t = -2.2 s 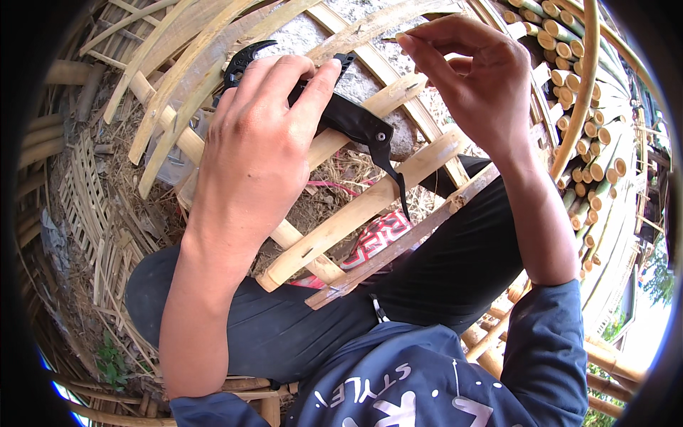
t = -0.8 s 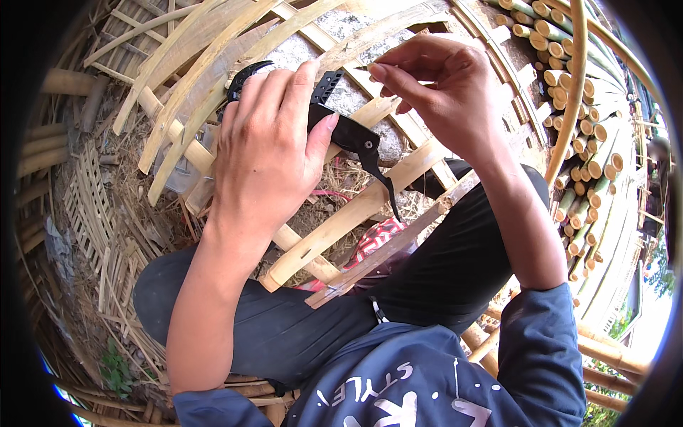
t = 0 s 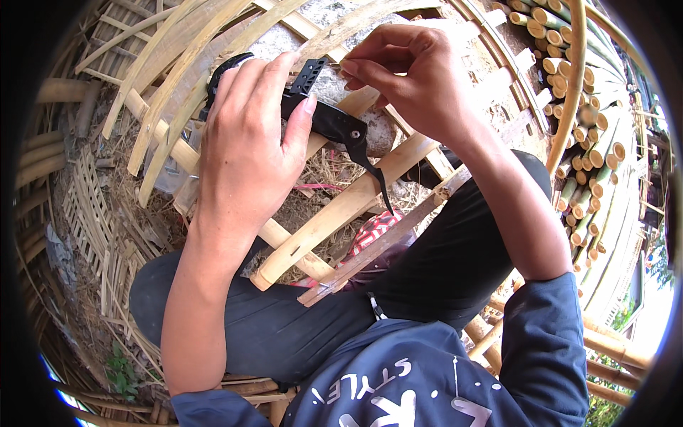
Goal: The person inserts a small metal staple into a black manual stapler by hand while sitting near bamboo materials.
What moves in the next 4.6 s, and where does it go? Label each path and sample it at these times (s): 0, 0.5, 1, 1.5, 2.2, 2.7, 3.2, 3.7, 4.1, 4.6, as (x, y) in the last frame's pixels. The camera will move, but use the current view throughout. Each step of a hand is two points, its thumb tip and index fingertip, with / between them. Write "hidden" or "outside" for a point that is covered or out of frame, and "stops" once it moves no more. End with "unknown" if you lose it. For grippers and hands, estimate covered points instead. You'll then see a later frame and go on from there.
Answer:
left hand: (297, 98)/(296, 54) (304, 101)/(297, 57) (310, 102)/(298, 58) (311, 104)/(299, 58) (304, 105)/(302, 55) (304, 108)/(302, 56) (310, 110)/(299, 57) (305, 111)/(302, 58) (310, 112)/(303, 59) (307, 110)/(288, 69)
right hand: (349, 67)/(347, 65) (346, 61)/(349, 68) (342, 65)/(339, 65) (338, 64)/(337, 68) (336, 66)/(337, 62) (337, 70)/(335, 50) (356, 79)/(350, 70) (354, 85)/(350, 75) (353, 86)/(346, 76) (355, 88)/(342, 71)

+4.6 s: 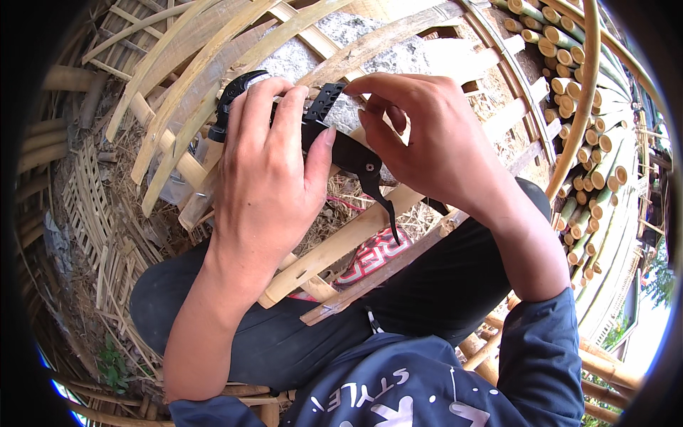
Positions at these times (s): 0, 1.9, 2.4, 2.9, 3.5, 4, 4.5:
left hand: (321, 134)/(304, 89) (328, 130)/(307, 88) (327, 130)/(308, 85) (328, 129)/(311, 87) (327, 128)/(309, 85) (329, 131)/(306, 81) (339, 144)/(307, 85)
right hand: (372, 115)/(360, 95) (382, 137)/(351, 103) (384, 137)/(351, 102) (378, 129)/(351, 104) (374, 117)/(352, 92) (373, 125)/(351, 104) (350, 113)/(356, 89)

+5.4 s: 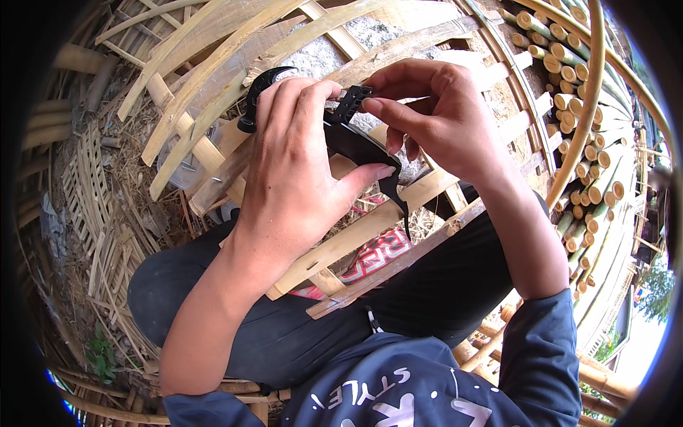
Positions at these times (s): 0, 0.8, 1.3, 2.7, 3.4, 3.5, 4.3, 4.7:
left hand: (364, 165)/(343, 93) (368, 173)/(344, 95) (367, 178)/(344, 98) (380, 183)/(340, 80) (384, 160)/(340, 74) (383, 159)/(339, 74) (381, 161)/(343, 79) (380, 163)/(346, 87)
right hand: (370, 104)/(368, 101) (373, 112)/(369, 101) (377, 105)/(368, 98) (382, 104)/(373, 98) (391, 88)/(383, 79) (392, 87)/(384, 79) (386, 86)/(382, 84) (382, 92)/(379, 84)

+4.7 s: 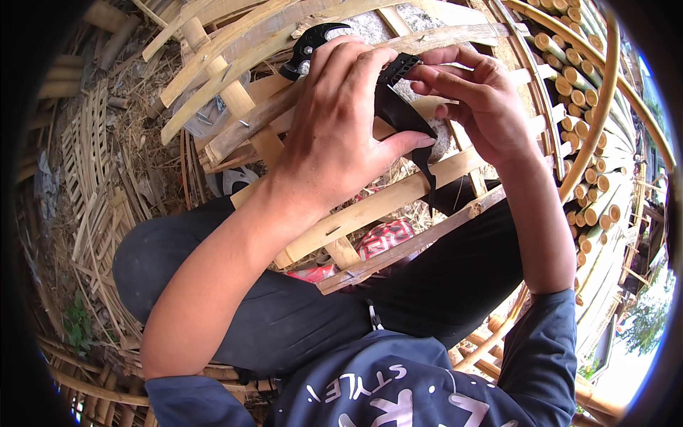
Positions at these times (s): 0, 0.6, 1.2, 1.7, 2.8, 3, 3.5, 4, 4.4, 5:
small thin metal staple: hidden (418, 71) (419, 71) (420, 65) (420, 64) (418, 63) (415, 65) (416, 66) (417, 67) (410, 59)
left hand: (413, 136)/(397, 55) (414, 138)/(397, 62) (414, 139)/(398, 57) (412, 138)/(401, 57) (424, 143)/(406, 55) (424, 143)/(405, 53) (429, 146)/(404, 54) (422, 144)/(401, 49) (436, 148)/(404, 52) (426, 146)/(401, 48)
right hand: (427, 68)/(422, 63) (424, 76)/(422, 76) (432, 79)/(428, 74) (435, 77)/(434, 70) (434, 64)/(439, 64) (431, 64)/(437, 62) (431, 66)/(432, 58) (435, 68)/(442, 62) (438, 69)/(434, 55) (427, 59)/(422, 49)

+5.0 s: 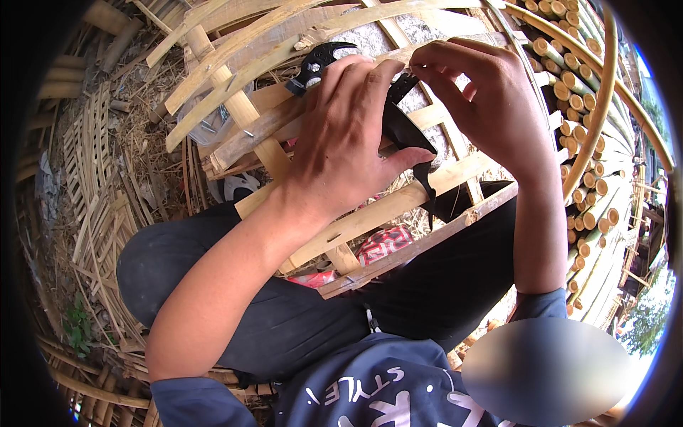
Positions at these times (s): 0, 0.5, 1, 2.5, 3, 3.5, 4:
small thin metal staple: (409, 70) (407, 70) (408, 70) (413, 80) (415, 81) (413, 81) (420, 82)
left hand: (424, 155)/(400, 60) (424, 153)/(402, 60) (432, 157)/(404, 62) (419, 155)/(404, 72) (420, 156)/(408, 75) stops
right hand: (425, 71)/(420, 61) (422, 71)/(418, 61) (422, 70)/(420, 62) (431, 80)/(423, 72) (431, 81)/(420, 70) (430, 80)/(421, 72) (437, 81)/(429, 73)

